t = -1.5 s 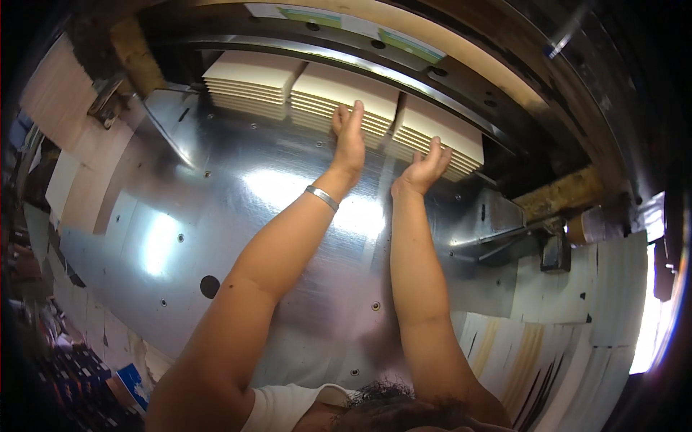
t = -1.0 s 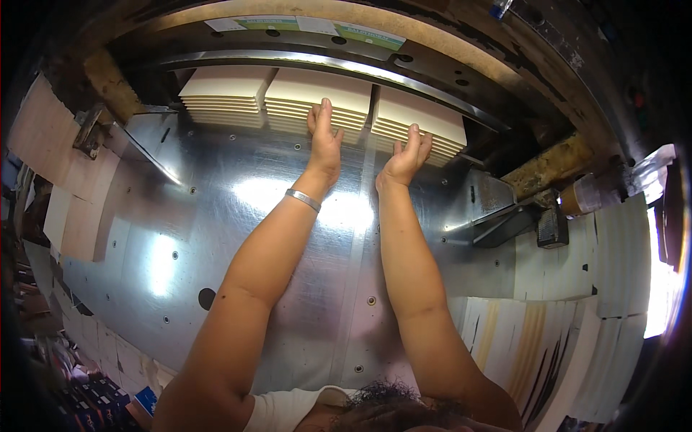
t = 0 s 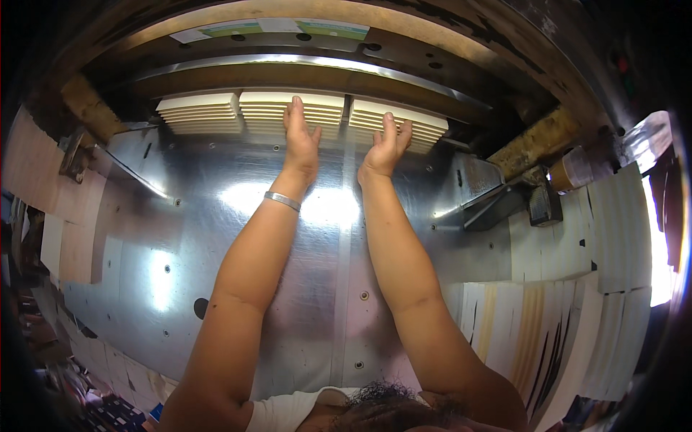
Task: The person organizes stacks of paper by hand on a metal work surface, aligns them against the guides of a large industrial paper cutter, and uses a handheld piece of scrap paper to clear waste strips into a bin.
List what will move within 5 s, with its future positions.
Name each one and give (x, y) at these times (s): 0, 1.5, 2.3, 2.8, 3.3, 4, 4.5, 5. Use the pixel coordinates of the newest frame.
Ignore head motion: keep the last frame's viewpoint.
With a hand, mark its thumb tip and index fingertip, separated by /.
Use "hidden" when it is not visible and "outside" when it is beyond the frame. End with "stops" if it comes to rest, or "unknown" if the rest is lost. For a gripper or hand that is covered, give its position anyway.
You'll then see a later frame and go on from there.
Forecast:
left hand: (292, 101)/(291, 101) (169, 113)/(176, 112) (172, 108)/(183, 109) (175, 104)/(185, 106) (178, 99)/(187, 103) (176, 98)/(191, 102) (169, 106)/(182, 107) unknown

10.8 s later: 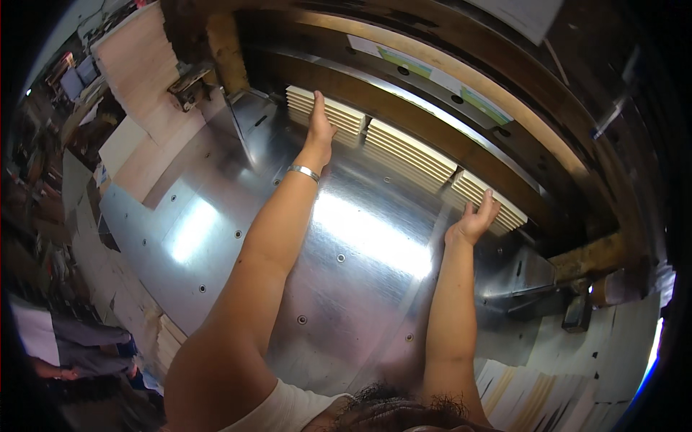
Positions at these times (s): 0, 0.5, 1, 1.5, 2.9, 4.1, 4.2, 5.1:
left hand: (314, 92)/(317, 98) (303, 100)/(303, 99) (189, 322)/(169, 291) (215, 323)/(194, 305) (212, 329)/(195, 313) (212, 329)/(194, 311) (212, 327)/(185, 310) unknown
right hand: (489, 191)/(496, 195) (467, 180)/(487, 195) (435, 192)/(471, 193) (357, 409)/(379, 377) (377, 427)/(393, 403) (375, 428)/(392, 403) (375, 428)/(395, 401) (369, 427)/(399, 404)

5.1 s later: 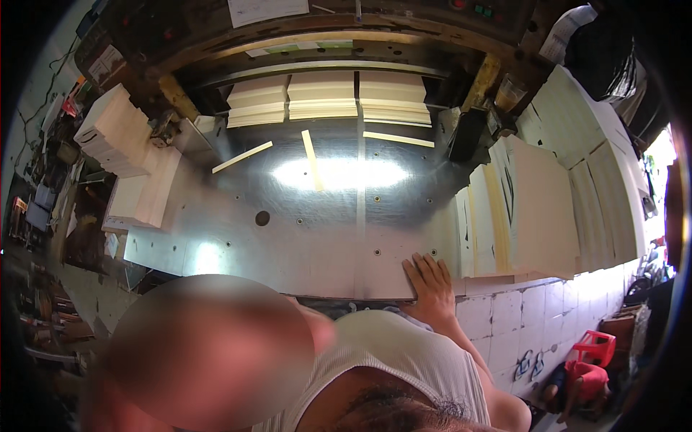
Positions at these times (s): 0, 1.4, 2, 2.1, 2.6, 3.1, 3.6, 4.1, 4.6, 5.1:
bunch of paper strips: (311, 158) (262, 206) (254, 127) (249, 130) (317, 151) (329, 149) (344, 204) (391, 169) (391, 169) (375, 190)
left hand: outside (238, 187)/(211, 185) (240, 188)/(215, 187) unknown
right hand: (403, 304)/(408, 262) (273, 217)/(269, 201) (255, 133)/(262, 107) (255, 141)/(263, 119) (315, 155)/(317, 129) (308, 122)/(323, 104) (332, 223)/(336, 171) (384, 128)/(398, 101) (381, 123)/(396, 103) (373, 215)/(384, 162)

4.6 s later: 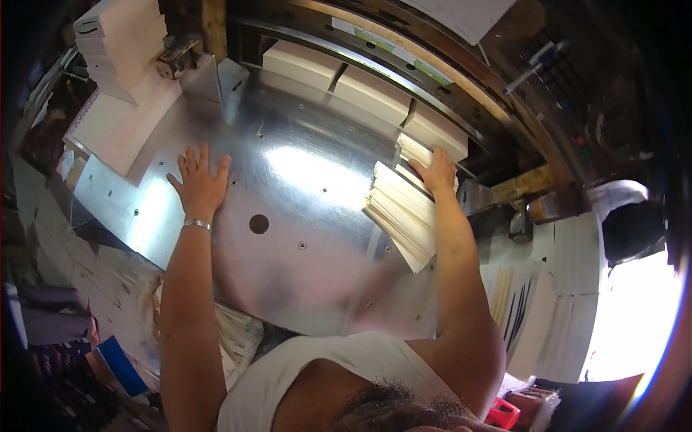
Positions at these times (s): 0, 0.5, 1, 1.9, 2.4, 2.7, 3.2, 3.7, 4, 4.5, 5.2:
bunch of paper strips: (402, 214) (382, 231) (365, 251) (190, 392) (188, 355) (184, 387) (184, 387) (184, 387) (184, 387) (184, 387) hidden
white plastic sack: (232, 337) (232, 337) (232, 337) (232, 337) (232, 337) (232, 337) (197, 336) (196, 342) (193, 342) (197, 343) (223, 338)
right hand: (410, 160)/(431, 146) (372, 254)/(405, 207) (363, 272)/(390, 230) (235, 389)/(187, 345) (238, 357)/(210, 309) (261, 330)/(246, 281) (268, 321)/(255, 283) (271, 351)/(255, 341) (266, 351)/(262, 347) (273, 349)/(271, 346) (294, 354)/(291, 346)

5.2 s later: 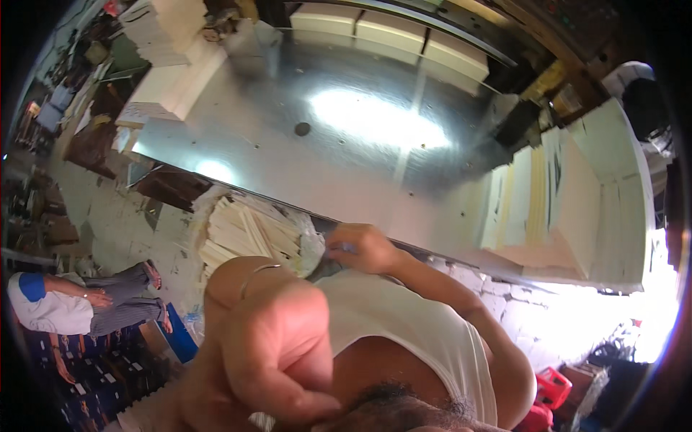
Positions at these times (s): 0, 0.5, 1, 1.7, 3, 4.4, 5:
cream paper stack: (456, 54) (456, 54) (456, 54) (452, 62) (453, 78) (293, 193) (318, 182)
left hand: outside (331, 385)/(272, 393) (404, 148)/(406, 123) (440, 69)/(418, 58) (466, 124)/(441, 116) (257, 210)/(268, 203) (269, 201)/(252, 163)
right hand: (337, 253)/(333, 244) (417, 127)/(434, 112) (434, 92)/(467, 79) (468, 83)/(500, 87) (490, 74)/(487, 81) (329, 200)/(345, 166) (360, 225)/(370, 182)

